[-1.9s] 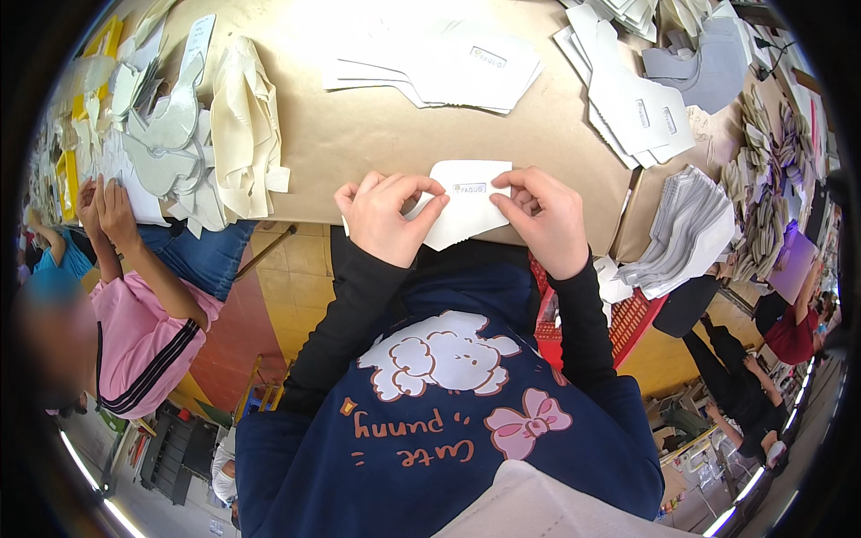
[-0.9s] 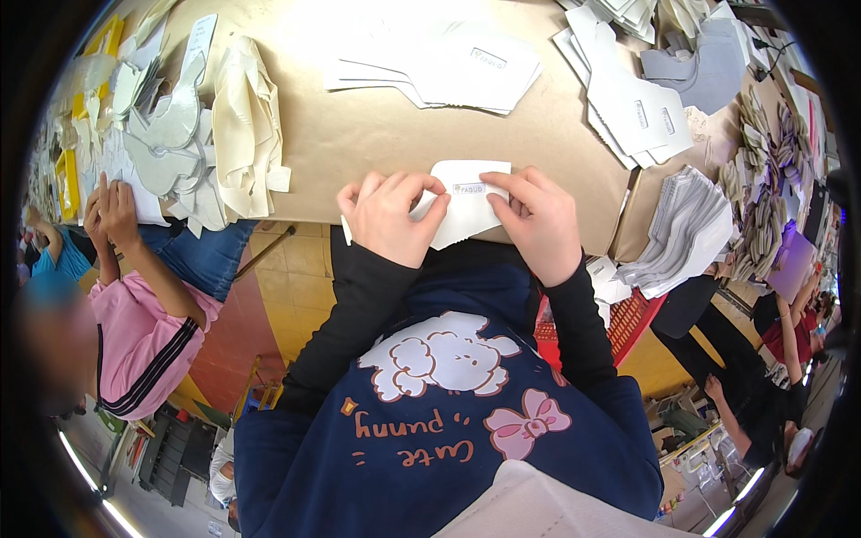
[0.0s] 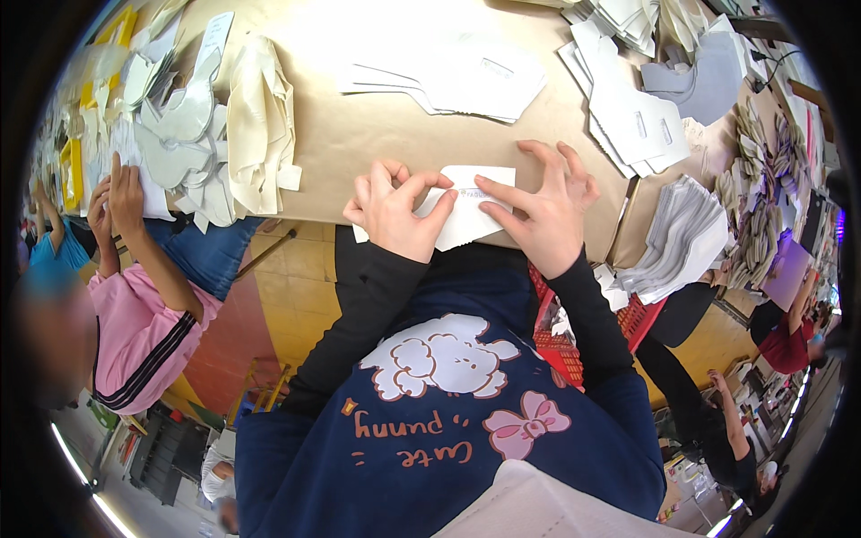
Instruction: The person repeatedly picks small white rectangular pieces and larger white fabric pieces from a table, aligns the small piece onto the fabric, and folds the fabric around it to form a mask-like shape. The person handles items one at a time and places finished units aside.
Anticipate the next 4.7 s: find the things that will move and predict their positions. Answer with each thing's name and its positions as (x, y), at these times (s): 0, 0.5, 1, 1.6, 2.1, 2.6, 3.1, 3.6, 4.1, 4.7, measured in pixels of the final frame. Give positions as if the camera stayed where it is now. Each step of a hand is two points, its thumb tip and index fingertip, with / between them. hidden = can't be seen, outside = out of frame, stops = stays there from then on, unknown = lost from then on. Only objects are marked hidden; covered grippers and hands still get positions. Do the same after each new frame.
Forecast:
white fabric piece with label window: (460, 213) (463, 211) (463, 207) (461, 207) (465, 216) (629, 116) stops
white fabric piece with label window: (465, 71) (465, 71) (465, 71) (465, 71) (465, 71) (465, 71) (462, 76) (456, 184) (456, 198) (425, 187)
small white printed label: (495, 66) (495, 66) (495, 66) (495, 66) (495, 66) (495, 66) (491, 72) (478, 174) (473, 184) (467, 216)
left hand: (449, 197)/(445, 190) (449, 206)/(462, 191) (451, 203)/(448, 157) (452, 201)/(448, 163) (449, 212)/(450, 183) (423, 127)/(420, 86) (458, 95)/(438, 56) (433, 180)/(422, 132) (444, 197)/(448, 173) (446, 243)/(462, 238)
right hand: (490, 206)/(484, 185) (494, 208)/(479, 183) (498, 208)/(498, 168) (483, 231)/(474, 206) (499, 209)/(504, 183) (667, 171)/(687, 155) (591, 192)/(603, 167) (556, 181)/(567, 149) (548, 192)/(547, 169) (483, 247)/(483, 228)

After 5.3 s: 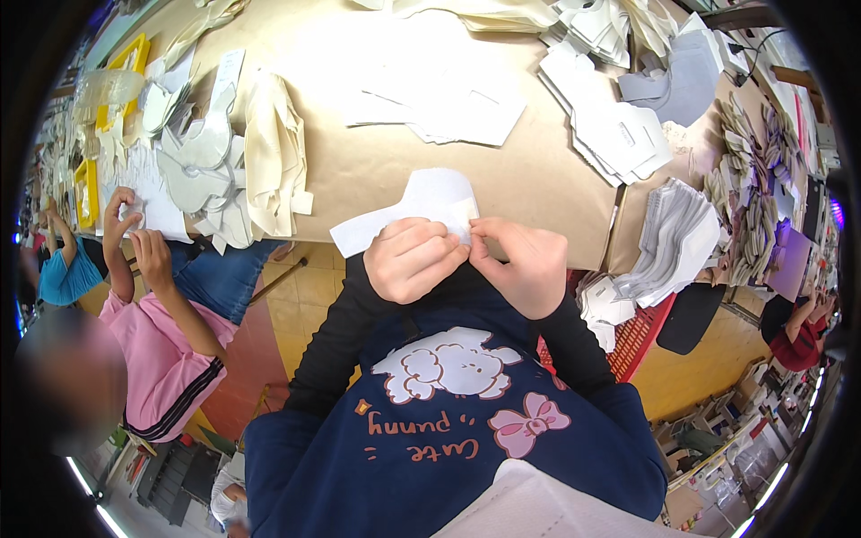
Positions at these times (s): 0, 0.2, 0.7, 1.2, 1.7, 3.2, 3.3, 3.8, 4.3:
white fabric piece with label window: (425, 206) (425, 206) (432, 207) (440, 204) (438, 206) (459, 214) (463, 215) (480, 296) (464, 238)
small white printed label: (461, 217) (464, 216) (471, 217) (478, 212) (476, 215) (511, 200) (519, 194) (606, 184) (471, 194)
left hand: (448, 259)/(459, 244) (450, 260)/(459, 246) (448, 263)/(465, 244) (454, 260)/(469, 244) (451, 261)/(466, 246) (458, 257)/(474, 245) (456, 259)/(470, 245) (457, 286)/(463, 277) (469, 222)/(454, 171)
right hand: (480, 238)/(481, 229) (484, 238)/(483, 229) (489, 231)/(488, 224) (490, 239)/(489, 234) (491, 242)/(489, 236) (524, 199)/(524, 200) (541, 192)/(533, 196) (641, 179)/(628, 162) (493, 204)/(485, 181)

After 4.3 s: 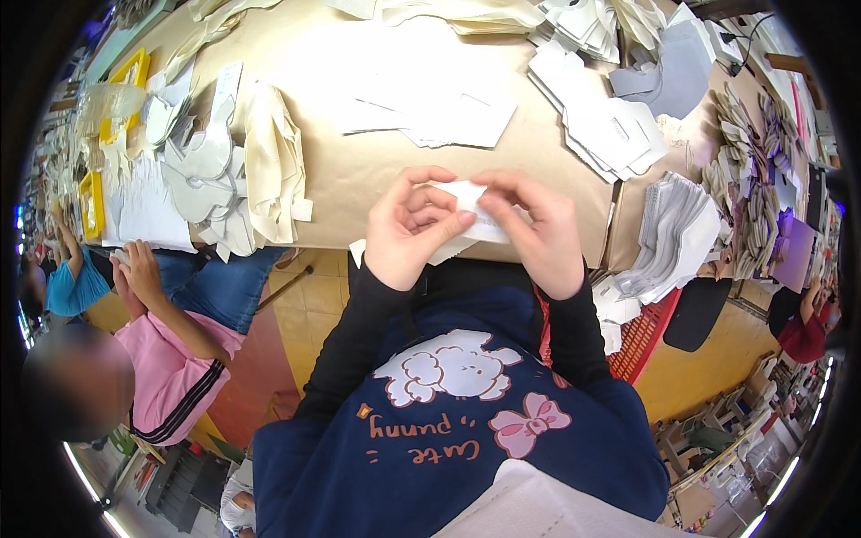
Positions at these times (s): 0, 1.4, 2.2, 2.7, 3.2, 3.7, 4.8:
white fabric piece with label window: (460, 239) (461, 295) (448, 228) stops
left hand: (464, 224)/(448, 174) (440, 203)/(438, 183) (430, 226)/(418, 197) (431, 221)/(426, 214) stops
right hand: (487, 204)/(479, 182) (496, 300)/(493, 289) (486, 215)/(486, 206) stops

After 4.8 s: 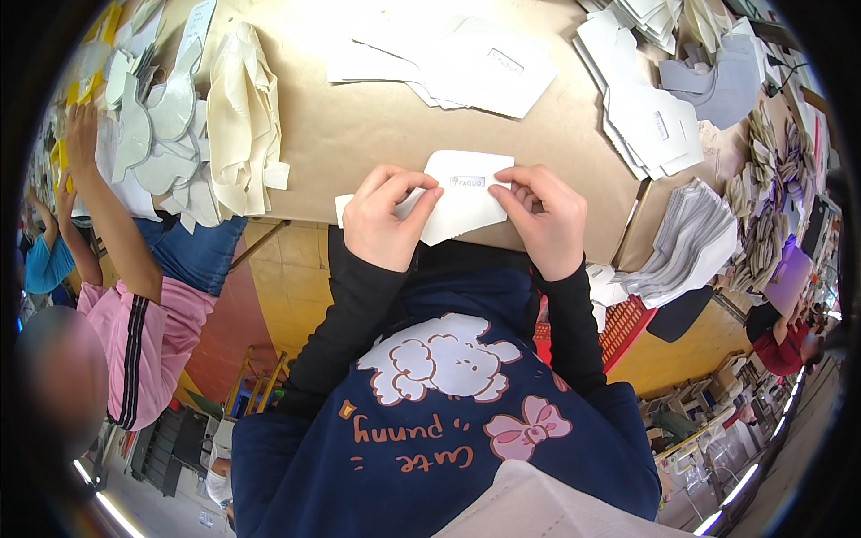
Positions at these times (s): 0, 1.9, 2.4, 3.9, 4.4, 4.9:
white fabric piece with label window: (453, 199) (455, 201) (454, 195) (630, 102) stops
small white printed label: (468, 182) (467, 185) (467, 182) (650, 118) stops
white fabric piece with label window: (475, 65) (475, 65) (475, 65) (475, 65) (462, 56) (432, 149)
left hand: (434, 192)/(429, 186) (441, 191)/(434, 184) (447, 191)/(441, 175) (416, 96)/(414, 55) (441, 68)/(434, 25) (431, 143)/(435, 90)
right hand: (497, 190)/(503, 178) (497, 224)/(481, 195) (503, 223)/(478, 195) (644, 140)/(674, 135) (560, 132)/(570, 111) (500, 139)/(519, 94)

